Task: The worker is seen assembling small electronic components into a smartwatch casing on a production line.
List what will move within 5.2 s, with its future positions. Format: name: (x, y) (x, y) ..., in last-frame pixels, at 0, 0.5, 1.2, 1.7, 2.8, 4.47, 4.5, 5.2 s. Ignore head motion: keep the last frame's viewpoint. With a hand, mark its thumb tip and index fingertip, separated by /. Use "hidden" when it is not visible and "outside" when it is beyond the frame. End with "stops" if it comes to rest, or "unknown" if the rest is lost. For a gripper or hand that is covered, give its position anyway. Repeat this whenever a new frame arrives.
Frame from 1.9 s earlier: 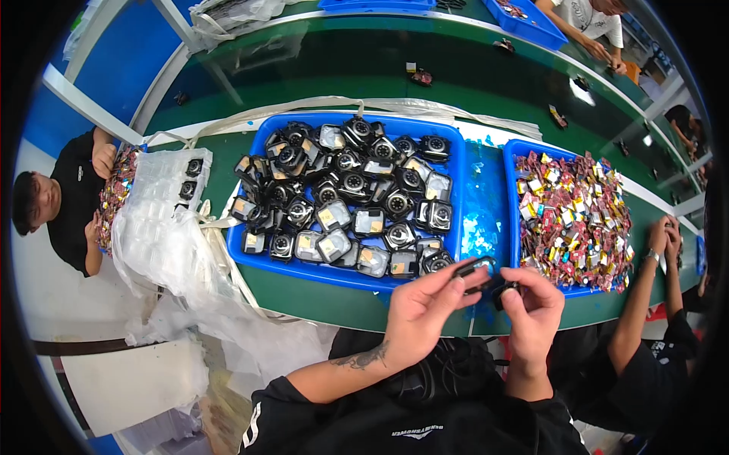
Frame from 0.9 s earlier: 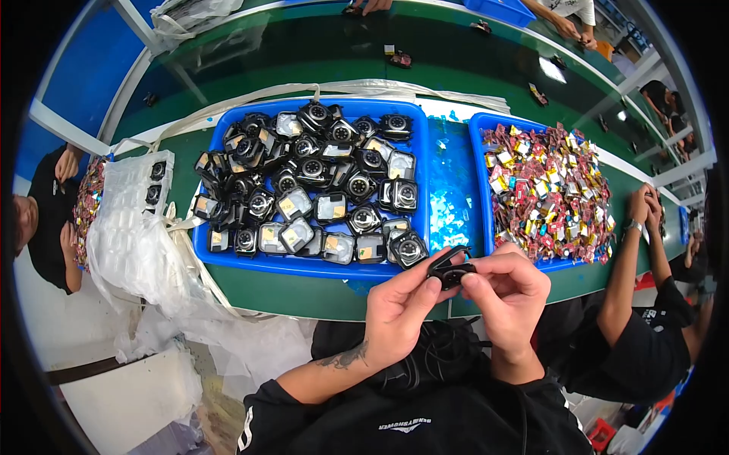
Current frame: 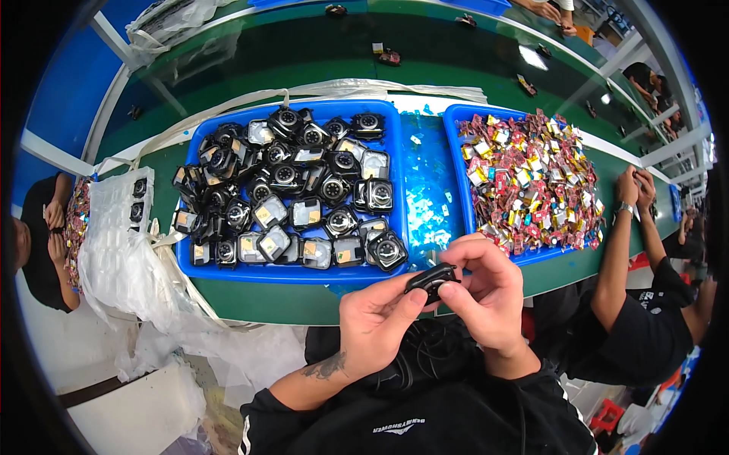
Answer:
black smartwatch casing: (431, 280) (432, 273) (453, 307) (432, 311) (402, 183) (409, 192) (409, 194) (415, 197)
red circuit board with battery: hidden hidden hidden hidden (503, 179) (466, 229) (466, 229) (452, 247)
left hand: (416, 296)/(425, 266) (424, 278)/(433, 272) (438, 321)/(443, 289) (419, 323)/(412, 303) (405, 183)/(402, 162) (444, 239)/(445, 221) stops
right hand: (440, 285)/(444, 249) (435, 294)/(438, 261) (445, 321)/(444, 283) (437, 322)/(439, 288) (509, 187)/(507, 173) (464, 229)/(466, 211) (462, 229)/(464, 212) (478, 231)/(473, 226)

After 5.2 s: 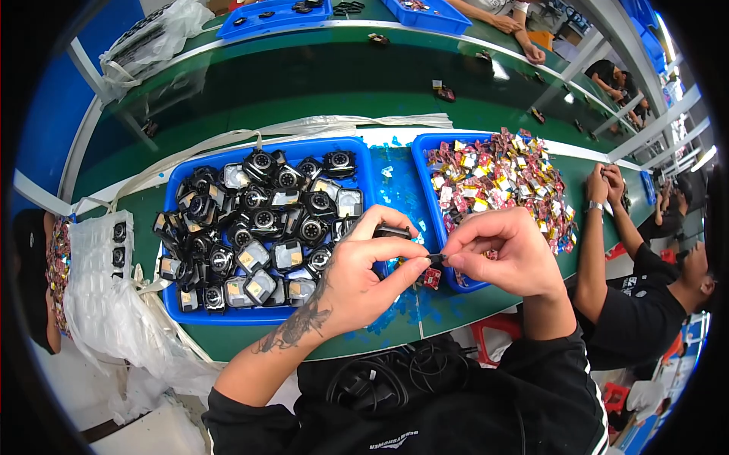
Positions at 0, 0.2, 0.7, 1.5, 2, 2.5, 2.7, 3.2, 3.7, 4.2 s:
black smartwatch casing: (392, 233) (391, 235) (391, 232) (362, 223) (389, 207) (403, 214) (401, 215) (408, 234) (391, 211) (403, 226)
red circuit board with battery: (432, 275) (431, 278) (431, 278) (417, 245) (430, 248) (406, 246) (404, 249) (403, 264) (410, 233) (425, 249)
left hand: (420, 267)/(423, 254) (420, 269)/(422, 259) (421, 271)/(425, 263) (402, 238)/(402, 228) (382, 225)/(375, 178) (401, 244)/(400, 192) (401, 245)/(402, 196) (398, 258)/(408, 209) (382, 222)/(370, 180) (407, 248)/(422, 227)
right hand: (455, 258)/(449, 254) (453, 261)/(448, 254) (454, 262)/(452, 260) (428, 230)/(422, 207) (429, 232)/(419, 218) (415, 231)/(418, 225) (415, 230)/(420, 225) (423, 237)/(445, 225) (430, 223)/(441, 189) (440, 246)/(438, 237)

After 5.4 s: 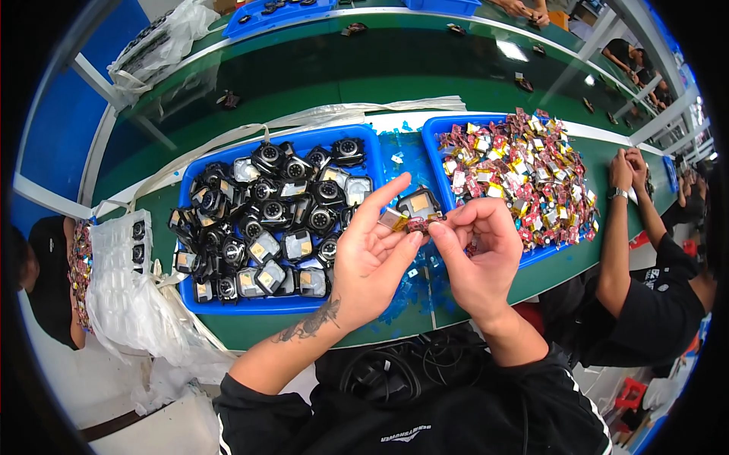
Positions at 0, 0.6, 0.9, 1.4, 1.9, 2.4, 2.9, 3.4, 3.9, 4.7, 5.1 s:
black smartwatch casing: (419, 206) (408, 212) (398, 136) (404, 77) (498, 78) stops
red circuit board with battery: (415, 224) (401, 223) (394, 145) (402, 79) (495, 75) stops
black smartwatch casing: hidden hidden hidden hidden hidden (322, 211) (353, 197) (366, 208) (368, 217) (371, 213) (382, 209)
red circuit board with battery: hidden hidden hidden hidden hidden hidden hidden hidden (512, 230) (546, 205) (544, 207)
left hand: (419, 240)/(401, 175) (413, 235)/(398, 194) (403, 216)/(354, 163) (451, 287)/(466, 270) (427, 311)/(433, 296) (315, 187)/(307, 148) (356, 191)/(361, 167) (368, 209)/(378, 188) (377, 213)/(386, 200) (394, 226)/(402, 214) (410, 244)/(417, 223)
right hand: (437, 225)/(460, 217) (423, 228)/(432, 185) (415, 145)/(408, 103) (409, 70)/(410, 59) (305, 256)/(300, 237) (361, 242)/(358, 227) (527, 202)/(532, 195) (520, 236)/(523, 218) (515, 238)/(519, 221) (549, 206)/(552, 201) (560, 200)/(562, 185)

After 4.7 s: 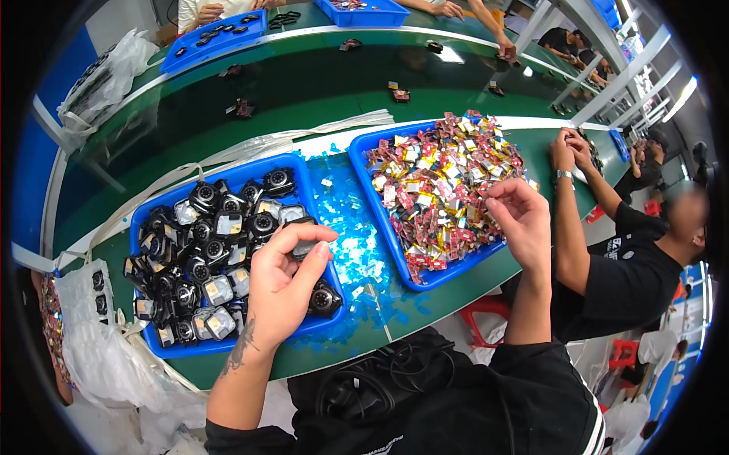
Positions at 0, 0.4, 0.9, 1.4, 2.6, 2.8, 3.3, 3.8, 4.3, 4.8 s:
black smartwatch casing: (303, 240) (314, 234) (321, 247) (316, 244) (323, 241) (337, 248) (339, 233) (345, 232) (346, 238) (332, 226)
red circuit board with battery: (483, 202) (480, 206) (368, 266) (356, 270) (359, 245) (366, 272) (352, 263) (356, 266) (359, 277) (343, 261)
left hand: (326, 250)/(333, 237) (346, 265)/(350, 243) (356, 272)/(361, 246) (353, 267)/(356, 249) (352, 259)/(354, 250) (359, 270)/(370, 266) (338, 258)/(335, 207) (342, 267)/(337, 213) (345, 267)/(340, 215) (326, 254)/(321, 210)
right hand: (486, 203)/(489, 198) (494, 196)/(495, 181) (380, 260)/(384, 226) (365, 280)/(366, 249) (380, 251)/(367, 232) (370, 258)/(356, 239) (360, 251)/(352, 234) (350, 251)/(351, 241) (352, 253)/(355, 245) (361, 268)/(369, 247)

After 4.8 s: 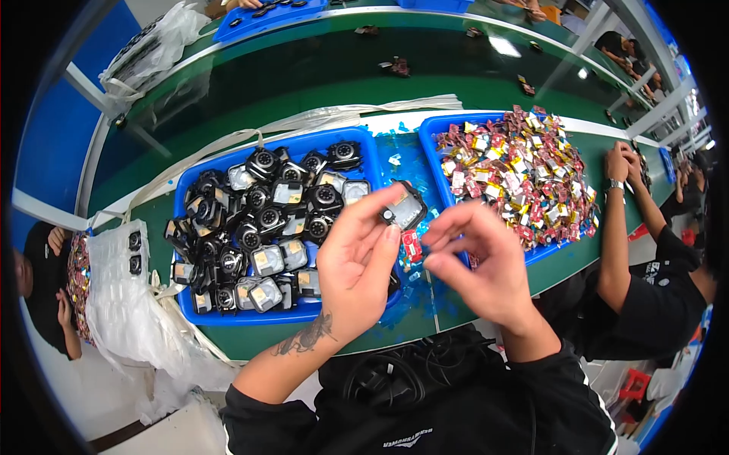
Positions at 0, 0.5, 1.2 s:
black smartwatch casing: (403, 207) (409, 225) (420, 243)
red circuit board with battery: (411, 245) (432, 251) (440, 257)
left hand: (395, 235)/(393, 188) (409, 254)/(426, 231) (420, 265)/(428, 250)
right hand: (427, 253)/(439, 233) (443, 249)/(441, 238) (444, 266)/(454, 247)

